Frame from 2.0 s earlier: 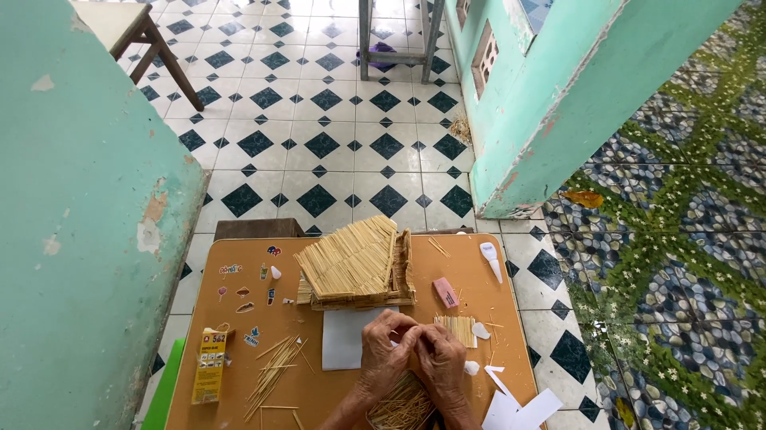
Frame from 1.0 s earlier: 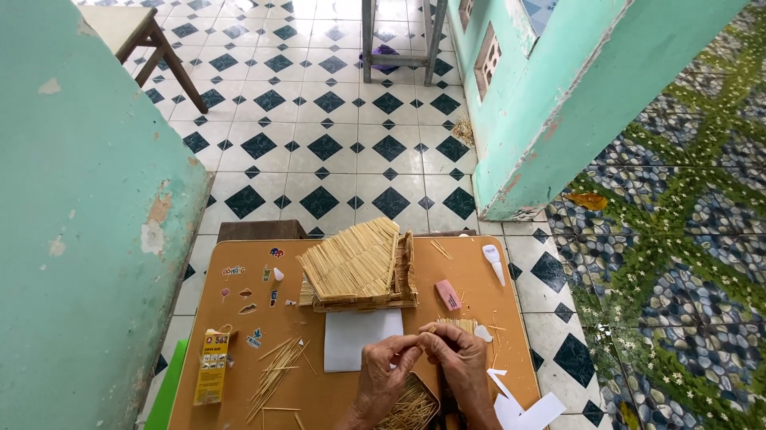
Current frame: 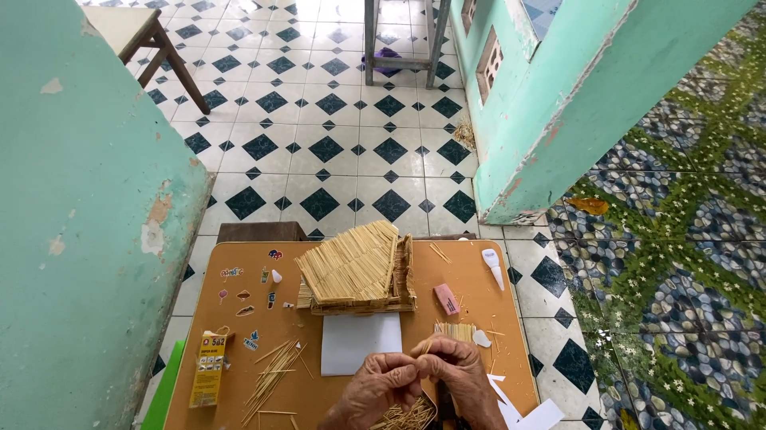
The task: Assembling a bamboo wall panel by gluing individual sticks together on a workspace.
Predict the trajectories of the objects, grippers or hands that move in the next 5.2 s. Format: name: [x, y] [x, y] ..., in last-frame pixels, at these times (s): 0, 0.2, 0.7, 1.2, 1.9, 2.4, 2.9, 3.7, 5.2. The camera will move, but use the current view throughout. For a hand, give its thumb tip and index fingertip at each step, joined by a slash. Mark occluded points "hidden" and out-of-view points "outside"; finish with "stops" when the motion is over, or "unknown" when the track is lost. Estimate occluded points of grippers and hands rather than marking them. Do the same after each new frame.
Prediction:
small bundle of bamboo sticks: [414, 355] [413, 353] [408, 352] [367, 346] [396, 349] [415, 349] [419, 347] [423, 353] [424, 354]
left hand: [414, 370]/[423, 374] [417, 365]/[424, 373] [414, 366]/[418, 372] [365, 361]/[373, 359] [393, 363]/[400, 363] [411, 368]/[419, 371] [411, 366]/[419, 367] [412, 370]/[420, 373] [415, 370]/[426, 376]
right hand: [417, 357]/[412, 358] [417, 356]/[418, 359] [411, 355]/[408, 356] [390, 347]/[375, 344] [493, 382]/[505, 355] [457, 384]/[474, 367] [460, 378]/[471, 367] [470, 395]/[466, 385] [474, 374]/[465, 365]

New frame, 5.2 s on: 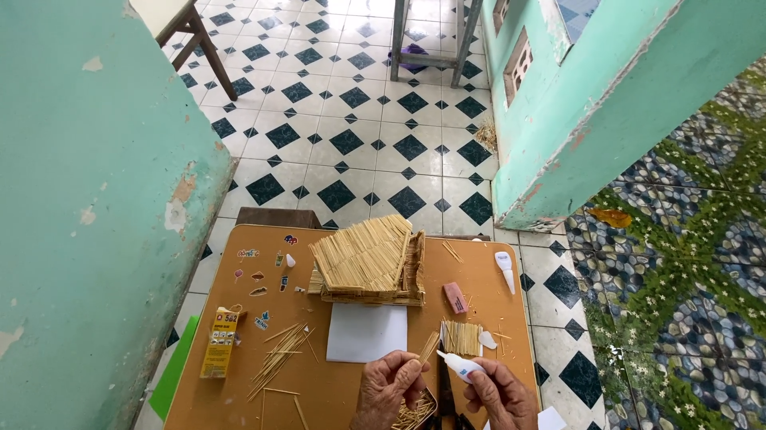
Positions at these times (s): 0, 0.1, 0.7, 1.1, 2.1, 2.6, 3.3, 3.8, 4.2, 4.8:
small bundle of bamboo sticks: [429, 348] [429, 348] [433, 348] [432, 349] [433, 356] stops
left hand: [418, 362]/[428, 369] [418, 362]/[427, 371] [421, 362]/[431, 371] [421, 364]/[430, 373] [421, 367]/[426, 379] [425, 370]/[429, 384] stops
right hand: [477, 373]/[469, 363] [477, 370]/[468, 362] [473, 360]/[467, 358] [476, 356]/[464, 350] [480, 362]/[472, 349] stops

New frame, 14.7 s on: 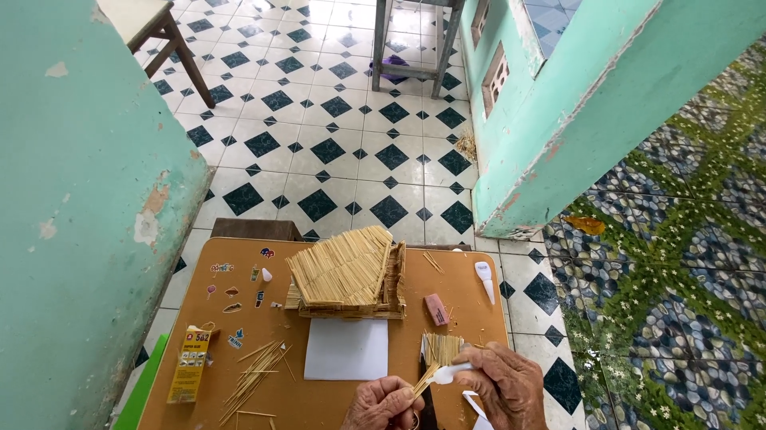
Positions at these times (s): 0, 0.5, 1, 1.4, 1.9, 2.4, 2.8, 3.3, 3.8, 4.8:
small bundle of bamboo sticks: [425, 380] [425, 380] [424, 380] [423, 380] [423, 379] [422, 381] [421, 380] [422, 382] [421, 384] [433, 357]
small white glue bottle: [448, 374] [446, 374] [444, 375] [444, 375] [442, 375] [442, 376] [443, 373] [444, 375] [443, 375] [466, 359]
left hand: [414, 389]/[421, 404] [414, 389]/[421, 404] [412, 389]/[419, 404] [412, 388]/[420, 401] [412, 389]/[419, 402] [413, 389]/[419, 404] [410, 390]/[417, 404] [410, 391]/[417, 404] [410, 393]/[417, 406] [420, 367]/[425, 384]

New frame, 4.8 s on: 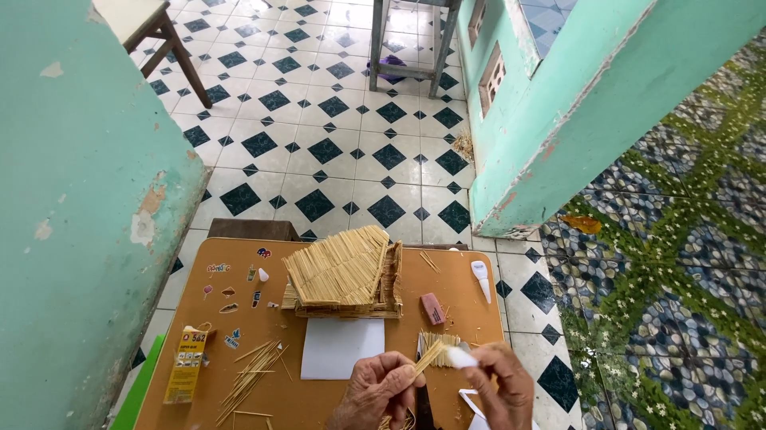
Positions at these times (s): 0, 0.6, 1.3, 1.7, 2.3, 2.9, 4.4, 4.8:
small bundle of bamboo sticks: [429, 356] [415, 314] [465, 292] [465, 287] [465, 287] [464, 336] [445, 355] [441, 364]
small white glue bottle: [461, 358] [476, 305] [472, 317] stops
left hand: [415, 366]/[421, 382] [407, 329]/[416, 343] [460, 304]/[460, 308] [459, 301]/[460, 303] [458, 300]/[461, 303] [452, 346]/[457, 360] [435, 357]/[441, 348] [434, 372]/[437, 380]
right hand: [469, 370]/[467, 362] [475, 318]/[477, 308] [468, 325]/[476, 314] [471, 320]/[479, 317] [472, 324]/[478, 310] [477, 351]/[468, 332] [464, 350]/[464, 341] [454, 360]/[455, 349]

